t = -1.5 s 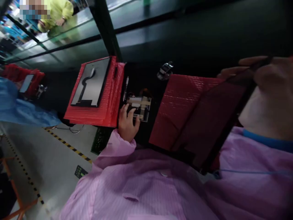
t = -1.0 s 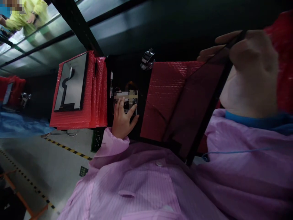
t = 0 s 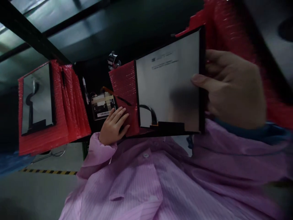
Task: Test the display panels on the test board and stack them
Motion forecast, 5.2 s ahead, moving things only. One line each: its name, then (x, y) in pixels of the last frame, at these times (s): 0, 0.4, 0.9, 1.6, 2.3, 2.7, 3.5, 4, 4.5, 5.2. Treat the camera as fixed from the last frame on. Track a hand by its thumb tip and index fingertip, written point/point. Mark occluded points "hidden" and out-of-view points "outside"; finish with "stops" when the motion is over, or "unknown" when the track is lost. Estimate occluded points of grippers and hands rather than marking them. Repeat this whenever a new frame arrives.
display panel with black flex cable: (169, 89) (139, 93) (135, 91) (140, 96) stops
orange ribbon cable: (108, 90) (108, 90) (108, 90) (105, 79) hidden hidden hidden hidden (104, 80) (98, 78)
left hand: (128, 125)/(129, 115) (120, 118)/(123, 106) (125, 119)/(116, 100) (118, 115)/(120, 105) (116, 87)/(117, 91) (116, 94)/(119, 94) (119, 96)/(122, 94) (120, 96)/(124, 96) (101, 90)/(100, 82) (140, 124)/(130, 105)
right hand: (186, 74)/(188, 56) (156, 76)/(155, 62) (151, 69)/(149, 57) (108, 80)/(113, 83) (123, 96)/(115, 85) (119, 97)/(118, 96) (120, 105)/(122, 101) (121, 104)/(122, 101) (134, 81)/(131, 85) unknown

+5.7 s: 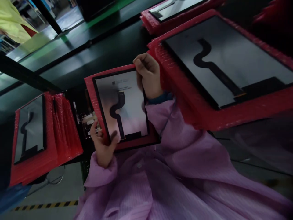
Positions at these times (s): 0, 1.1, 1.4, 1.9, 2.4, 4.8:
display panel with black flex cable: (121, 107) (27, 136) stops
red bubble-wrap sleeve: (121, 110) (34, 143) (28, 142) stops
left hand: (118, 134)/(96, 120) (3, 152)/(4, 154) (30, 153)/(21, 145) (157, 120)/(158, 113) (172, 99)/(168, 101) (103, 127)/(105, 123)
right hand: (136, 59)/(131, 63) (118, 95)/(117, 95) (118, 95)/(116, 95) (114, 95)/(113, 95) (112, 94)/(110, 94) unknown

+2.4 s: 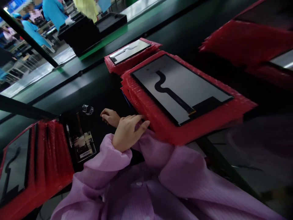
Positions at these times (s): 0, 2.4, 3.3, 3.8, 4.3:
display panel with black flex cable: (179, 87) hidden (110, 131) stops
red bubble-wrap sleeve: (182, 95) hidden (110, 135) stops
orange ribbon cable: (79, 123) (79, 123) (73, 121) (83, 124) (97, 126)
left hand: (149, 121)/(148, 121) (95, 150)/(97, 145) (78, 121)/(76, 118) (83, 124)/(90, 124) (97, 127)/(100, 127)

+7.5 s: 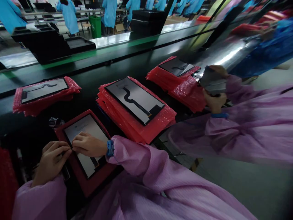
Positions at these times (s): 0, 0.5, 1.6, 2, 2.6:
left hand: (70, 150)/(70, 151) (70, 149)/(70, 151) (56, 194)/(57, 184) (70, 182)/(68, 171) (65, 181)/(65, 171)
right hand: (71, 150)/(73, 149) (70, 152)/(73, 149) (108, 152)/(103, 148) (115, 157)/(112, 151) (113, 152)/(109, 147)

